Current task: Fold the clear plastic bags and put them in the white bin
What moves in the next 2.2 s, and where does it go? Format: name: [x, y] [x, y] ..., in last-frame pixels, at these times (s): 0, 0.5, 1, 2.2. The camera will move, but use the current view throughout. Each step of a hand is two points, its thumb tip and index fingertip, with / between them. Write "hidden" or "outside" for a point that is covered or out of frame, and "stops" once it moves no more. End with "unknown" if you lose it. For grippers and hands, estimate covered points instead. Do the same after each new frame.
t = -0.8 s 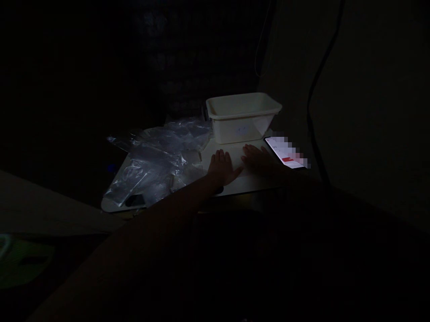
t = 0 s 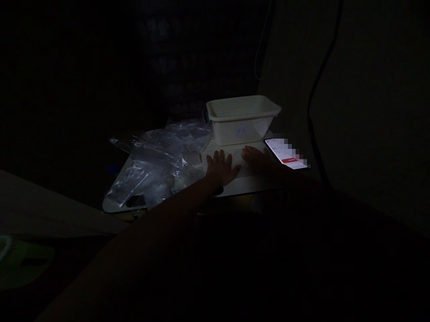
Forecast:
clear plastic bag: [238, 164] [241, 161] [247, 163] [248, 158]
left hand: [240, 168]/[230, 155] [250, 180]/[244, 173] [245, 180]/[243, 180] [244, 168]/[240, 171]
right hand: [248, 161]/[240, 157] [248, 162]/[241, 155] [255, 159]/[246, 154] [255, 145]/[251, 145]

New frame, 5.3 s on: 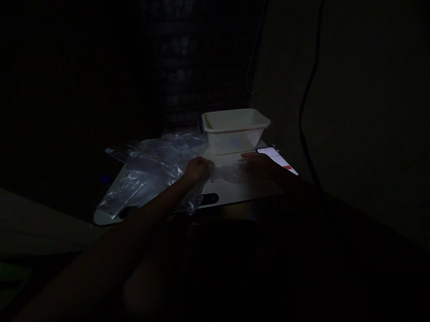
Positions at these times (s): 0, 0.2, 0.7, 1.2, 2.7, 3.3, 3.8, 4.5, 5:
left hand: [207, 165]/[210, 165] [214, 168]/[215, 162] [225, 180]/[219, 168] [224, 181]/[221, 168] [227, 181]/[219, 169] [227, 182]/[219, 169] [226, 181]/[218, 169] [221, 170]/[217, 159] [219, 168]/[219, 173]
right hand: [246, 162]/[242, 158] [247, 162]/[242, 159] [227, 165]/[224, 159] unknown

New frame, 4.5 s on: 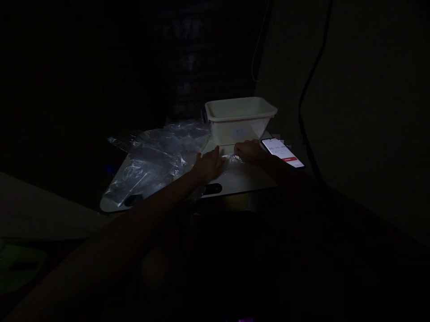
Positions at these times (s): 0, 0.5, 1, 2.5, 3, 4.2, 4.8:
clear plastic bag: [229, 163] [228, 163] [221, 153] [223, 149] [223, 150] [222, 169] [221, 172]
left hand: [224, 160]/[221, 149] [223, 158]/[222, 163] [218, 148]/[216, 148] [217, 154]/[214, 155] [215, 155]/[215, 151] [228, 172]/[224, 158] [229, 176]/[224, 161]
right hand: [237, 152]/[235, 155] [231, 146]/[228, 142] [229, 145]/[225, 152] [225, 152]/[228, 153] [228, 152]/[228, 151] [221, 165]/[220, 158] [220, 169]/[219, 161]

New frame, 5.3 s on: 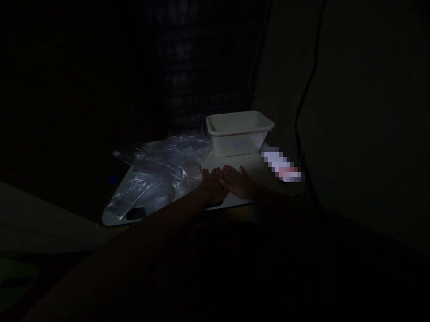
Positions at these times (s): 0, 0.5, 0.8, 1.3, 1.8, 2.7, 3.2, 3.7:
clear plastic bag: [222, 182] [225, 179] [224, 175] [224, 174] [221, 166] [224, 163] [239, 125] [240, 126]
left hand: [230, 187]/[225, 172] [227, 178]/[223, 168] [210, 171]/[210, 171] [215, 168]/[217, 166] [216, 164]/[213, 168] [217, 166]/[214, 169] [211, 131]/[205, 131] unknown
right hand: [221, 182]/[220, 172] [225, 168]/[222, 170] [232, 165]/[230, 167] [230, 164]/[229, 167] [226, 163]/[228, 164] [231, 160]/[234, 163] [246, 122]/[246, 125] [246, 124]/[248, 128]

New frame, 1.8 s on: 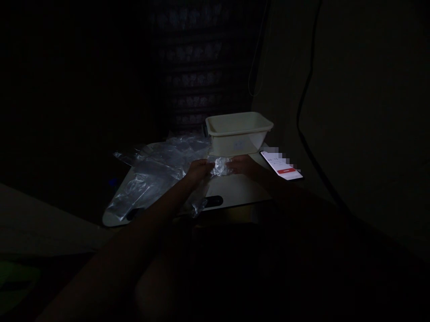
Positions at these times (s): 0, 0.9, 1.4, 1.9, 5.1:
clear plastic bag: [221, 166] [224, 163] [239, 125] [239, 126] hidden
left hand: [216, 164]/[213, 168] [217, 166]/[214, 169] [211, 131]/[205, 132] unknown
right hand: [226, 163]/[228, 164] [231, 160]/[234, 163] [245, 122]/[246, 125] [245, 124]/[247, 128] [250, 130]/[251, 138]

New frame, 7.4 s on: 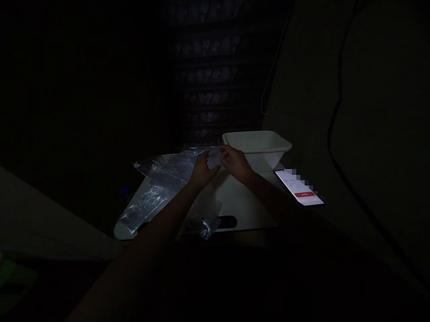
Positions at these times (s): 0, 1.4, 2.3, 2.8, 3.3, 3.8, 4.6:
clear plastic bag: [213, 170] [239, 184] [243, 171] [245, 180] [245, 173] [246, 164] [246, 168]
left hand: [218, 167]/[211, 151] [239, 167]/[237, 169] [225, 156]/[225, 156] [243, 167]/[244, 163] [228, 166]/[229, 168] [227, 152]/[224, 154] [237, 163]/[234, 162]
right hand: [222, 158]/[215, 150] [252, 169]/[248, 167] [272, 169]/[270, 170] [247, 163]/[244, 162] [260, 157]/[256, 157] [263, 150]/[261, 153] [260, 161]/[260, 160]

